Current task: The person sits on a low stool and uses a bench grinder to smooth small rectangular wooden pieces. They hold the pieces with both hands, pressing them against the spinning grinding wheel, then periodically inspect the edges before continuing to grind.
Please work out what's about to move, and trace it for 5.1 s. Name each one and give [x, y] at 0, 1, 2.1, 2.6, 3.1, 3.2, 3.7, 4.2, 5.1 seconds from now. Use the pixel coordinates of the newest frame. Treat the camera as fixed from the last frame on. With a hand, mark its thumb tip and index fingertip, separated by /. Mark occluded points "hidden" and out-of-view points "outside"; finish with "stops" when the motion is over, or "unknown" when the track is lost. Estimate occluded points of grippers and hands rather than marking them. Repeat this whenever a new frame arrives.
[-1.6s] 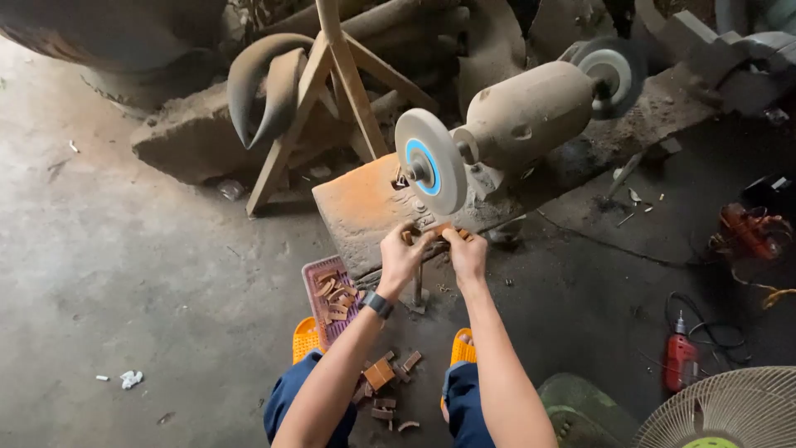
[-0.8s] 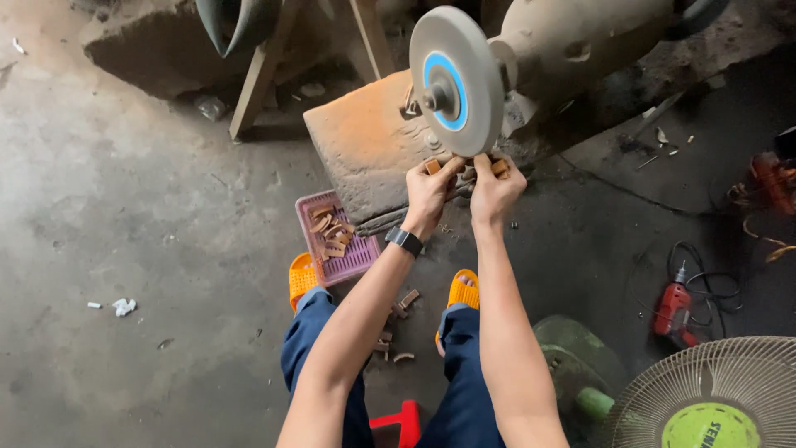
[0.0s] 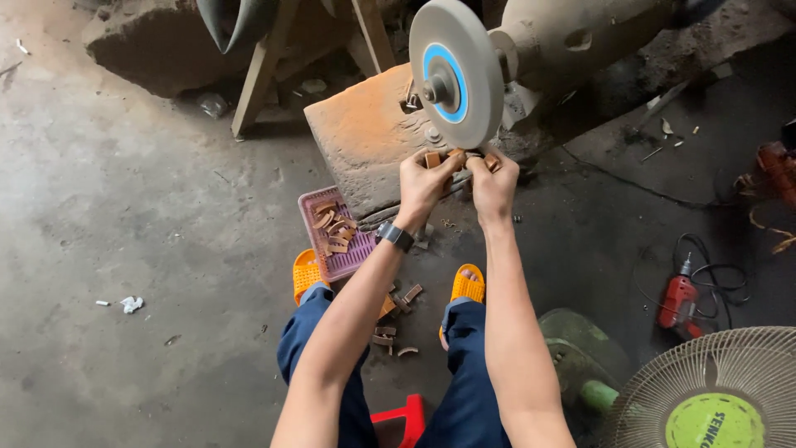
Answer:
small curved wooden piece: [463, 154] [440, 156] [447, 172] [468, 154] [440, 154] [450, 156] [450, 156] [444, 154] [453, 159]
handful of wooden pieces: [490, 162] [464, 173] [475, 183] [503, 163] [470, 167] [482, 168] [483, 169] [475, 166] [486, 173]
left hand: [462, 158]/[451, 163] [438, 165]/[427, 170] [442, 173]/[439, 169] [459, 151]/[453, 157] [427, 163]/[424, 153] [437, 165]/[433, 159] [442, 163]/[433, 161] [440, 161]/[432, 161] [450, 168]/[443, 167]
right hand: [467, 158]/[464, 152] [441, 167]/[437, 156] [446, 180]/[452, 179] [485, 151]/[483, 164] [449, 158]/[450, 172] [458, 156]/[458, 174] [461, 159]/[456, 157] [456, 160]/[454, 164] [457, 161]/[457, 153]

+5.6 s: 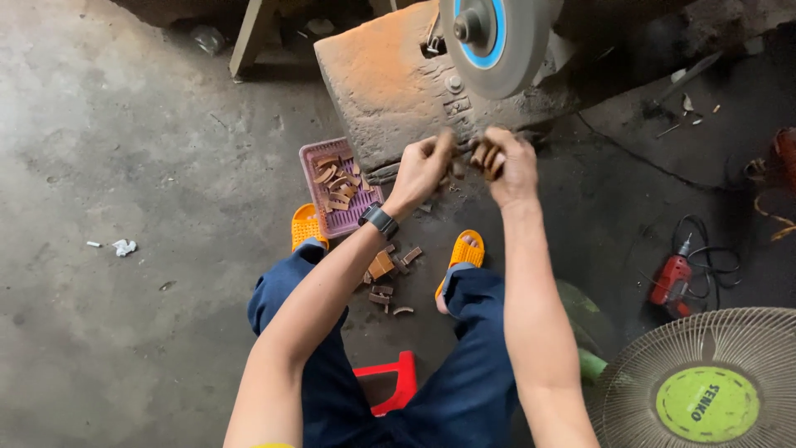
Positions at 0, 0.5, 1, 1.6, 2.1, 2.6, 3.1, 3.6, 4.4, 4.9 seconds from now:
small curved wooden piece: hidden hidden [497, 121] [482, 108] stops
handful of wooden pieces: [488, 158] [486, 165] [529, 137] [512, 126] stops
left hand: [451, 132]/[454, 157] [465, 135]/[457, 137] [503, 137]/[501, 131] [484, 123]/[481, 122] stops
right hand: [485, 127]/[482, 141] [457, 167]/[466, 166] [501, 122]/[503, 125] [487, 105]/[491, 113] [485, 104]/[487, 112] [487, 102]/[490, 110] stops

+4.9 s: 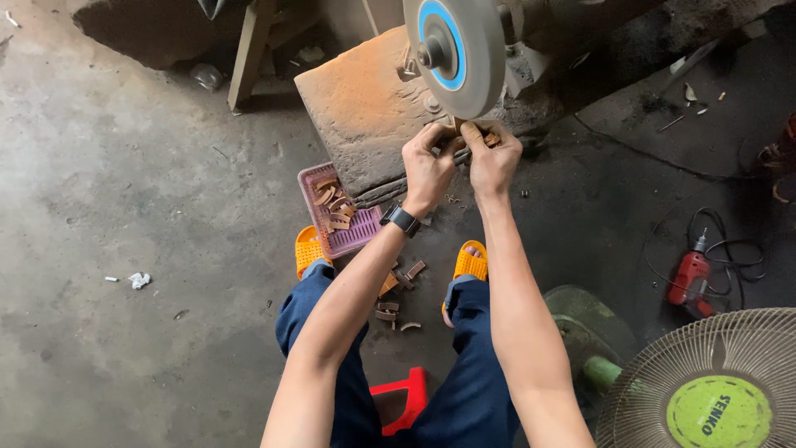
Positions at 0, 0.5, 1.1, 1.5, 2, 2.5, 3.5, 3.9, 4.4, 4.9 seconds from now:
small curved wooden piece: [456, 124] [458, 125] [442, 144] [451, 129] [472, 121] [434, 121] [447, 130] [444, 129] [445, 128] [436, 146]
handful of wooden pieces: [491, 139] [491, 138] [472, 154] [476, 150] [506, 136] [471, 137] [477, 143] [474, 141] [480, 140] [465, 160]
left hand: [463, 138]/[460, 139] [465, 134]/[460, 138] [438, 158]/[429, 163] [444, 141]/[439, 136] [464, 121]/[466, 126] [426, 129]/[427, 130] [446, 140]/[437, 140] [444, 135]/[435, 139] [449, 134]/[439, 137] [432, 151]/[429, 145]
right hand: [465, 119]/[468, 126] [467, 119]/[470, 127] [432, 141]/[441, 148] [459, 124]/[463, 132] [491, 119]/[491, 125] [450, 115]/[454, 121] [452, 134]/[451, 117] [453, 127]/[454, 123] [452, 128]/[454, 131] [445, 155]/[440, 156]

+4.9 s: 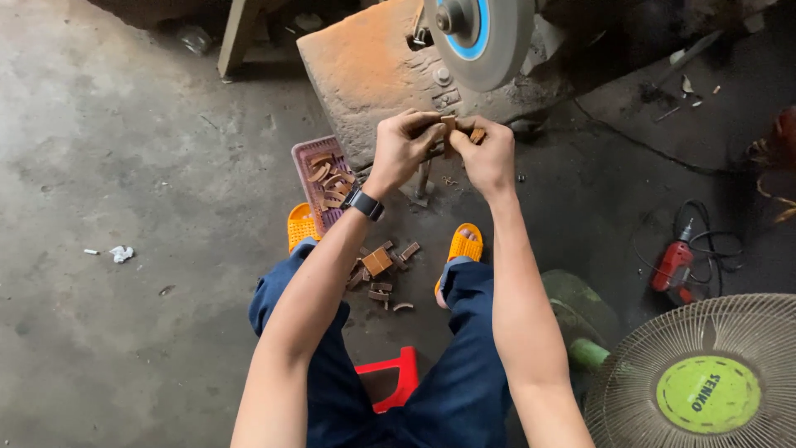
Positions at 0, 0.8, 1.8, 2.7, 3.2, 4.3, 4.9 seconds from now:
small curved wooden piece: [448, 119] [452, 87] [465, 96] [456, 107] [455, 101] [461, 97] [411, 198]
handful of wooden pieces: [476, 136] [493, 106] [500, 108] [488, 124] [487, 117] [500, 113] [411, 225]
left hand: [443, 124]/[441, 118] [450, 90]/[446, 97] [464, 97]/[454, 96] [451, 122]/[442, 119] [457, 113]/[449, 110] [456, 106]/[456, 108] [347, 152]/[332, 158]
right hand: [456, 130]/[451, 130] [471, 84]/[473, 84] [476, 104]/[474, 93] [461, 118]/[465, 104] [459, 106]/[463, 93] [478, 90]/[481, 95] [413, 202]/[412, 196]

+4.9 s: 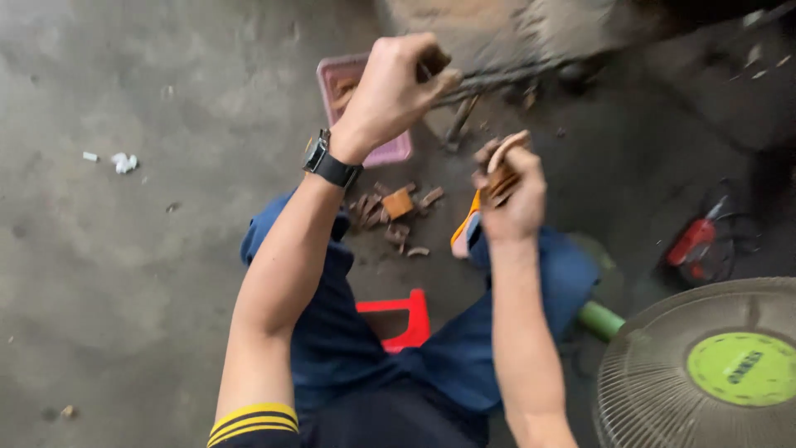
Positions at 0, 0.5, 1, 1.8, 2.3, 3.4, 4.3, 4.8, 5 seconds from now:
stacked block of wooden pieces: [398, 203] hidden hidden [436, 211] [457, 272] [446, 291] [452, 344] [449, 193] [444, 191]
small bundle of curved wooden strips: hidden hidden hidden hidden hidden hidden [474, 302] [602, 259] [588, 244]
left hand: [453, 73]/[433, 79] [442, 122]/[428, 81] [396, 91]/[401, 77] [442, 257]/[409, 191] [472, 354]/[477, 303] [444, 313]/[451, 290] [455, 316]/[479, 341] [475, 197]/[448, 179] [449, 199]/[433, 179]
right hand: [510, 152]/[510, 144] [416, 168]/[418, 172] [412, 180]/[416, 182] [443, 247]/[438, 223] [460, 360]/[488, 298] [435, 353]/[454, 310] [494, 286]/[500, 305] [663, 196]/[616, 231] [635, 176]/[602, 221]

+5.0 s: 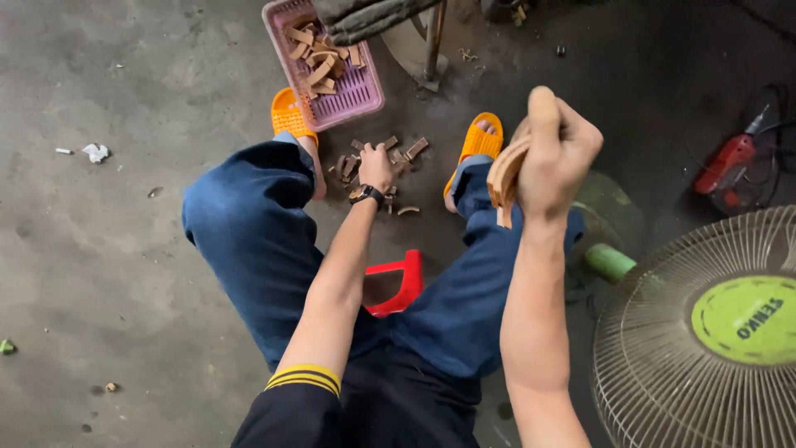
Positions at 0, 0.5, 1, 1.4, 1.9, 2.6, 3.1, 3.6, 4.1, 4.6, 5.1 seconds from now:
small bundle of curved wooden strips: [505, 177] [485, 175] [391, 231] [386, 205] [399, 223] [403, 202] [461, 44] outside outside outside outside
left hand: [404, 166]/[384, 148] [498, 265]/[435, 164] [381, 187]/[387, 178] [380, 187]/[384, 182] [382, 215]/[385, 190] [432, 174]/[447, 160] outside outside outside outside outside
right hand: [537, 89]/[516, 149] [525, 98]/[496, 159] [403, 250]/[401, 220] [396, 239]/[397, 210] [394, 242]/[394, 246] [425, 190]/[428, 176] outside outside outside outside outside

